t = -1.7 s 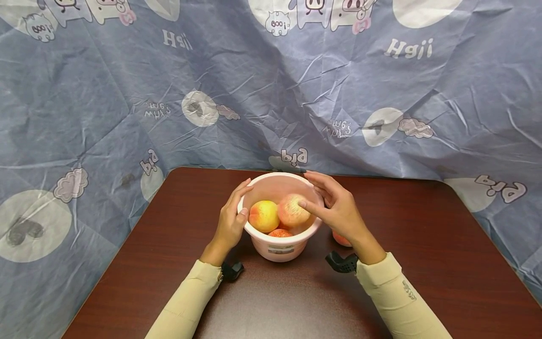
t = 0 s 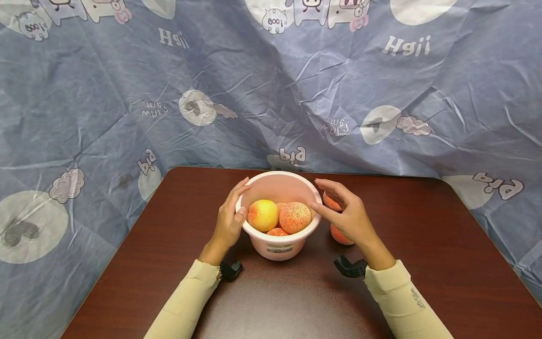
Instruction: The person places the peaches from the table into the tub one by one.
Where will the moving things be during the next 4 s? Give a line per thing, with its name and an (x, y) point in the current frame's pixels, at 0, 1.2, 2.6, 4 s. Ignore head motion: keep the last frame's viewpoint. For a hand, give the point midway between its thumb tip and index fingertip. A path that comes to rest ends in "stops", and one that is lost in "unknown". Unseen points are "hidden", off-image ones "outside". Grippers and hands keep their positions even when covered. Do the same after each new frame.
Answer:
right hand: (321, 194) (342, 204) (347, 212) (345, 219)

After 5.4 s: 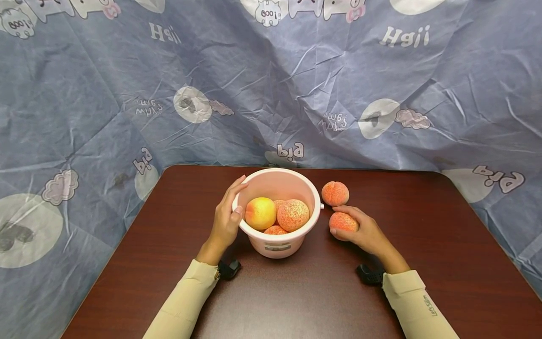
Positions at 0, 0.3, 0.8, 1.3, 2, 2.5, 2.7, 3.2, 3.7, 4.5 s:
pink and pale yellow peach: (343, 226) (343, 226) (344, 226) (344, 226) (347, 222) (347, 219) (347, 217) (347, 213) (348, 208) (344, 192)
right hand: (340, 220) (340, 220) (340, 220) (340, 219) (344, 215) (344, 213) (344, 211) (344, 206) (344, 201) (339, 185)

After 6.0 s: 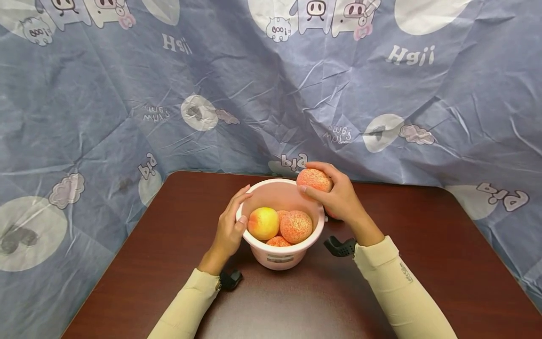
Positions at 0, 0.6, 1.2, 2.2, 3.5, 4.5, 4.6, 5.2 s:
pink and pale yellow peach: (314, 184) (302, 184) (294, 187) (280, 199) stops
right hand: (309, 176) (298, 177) (288, 182) (283, 183) (285, 180) (300, 181) (302, 182) (317, 182)

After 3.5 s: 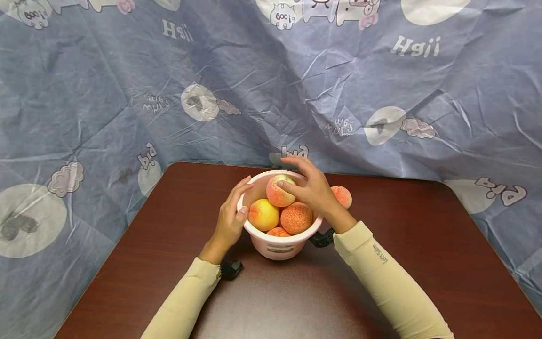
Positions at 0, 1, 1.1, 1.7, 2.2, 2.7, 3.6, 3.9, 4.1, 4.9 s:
right hand: (287, 172) (303, 173) (305, 174) (320, 174) (329, 173) (341, 170) (349, 170) (350, 169) (349, 172) (348, 178)

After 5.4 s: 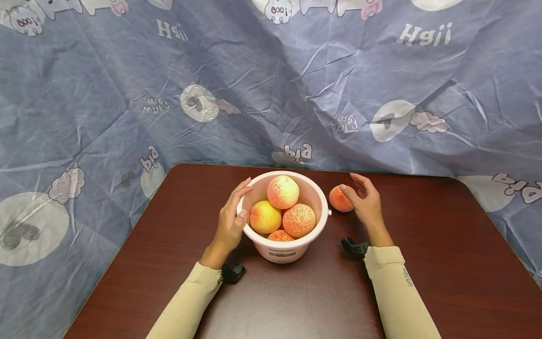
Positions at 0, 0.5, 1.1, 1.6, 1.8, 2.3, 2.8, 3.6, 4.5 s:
right hand: (353, 180) (352, 182) (349, 184) stops

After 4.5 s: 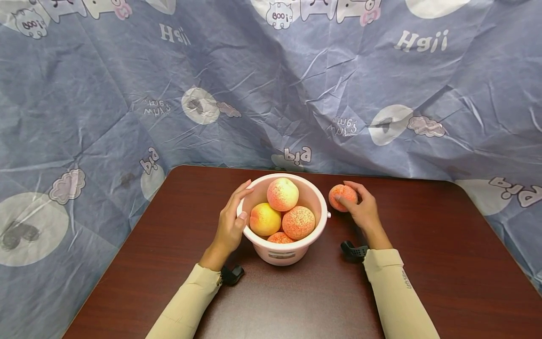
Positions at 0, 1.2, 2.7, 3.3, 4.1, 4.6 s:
speckled red-orange peach: (342, 198) (342, 194) (348, 182) (344, 181) (332, 183) (319, 188)
right hand: (347, 189) (347, 185) (354, 174) (350, 174) (338, 177) (324, 182)

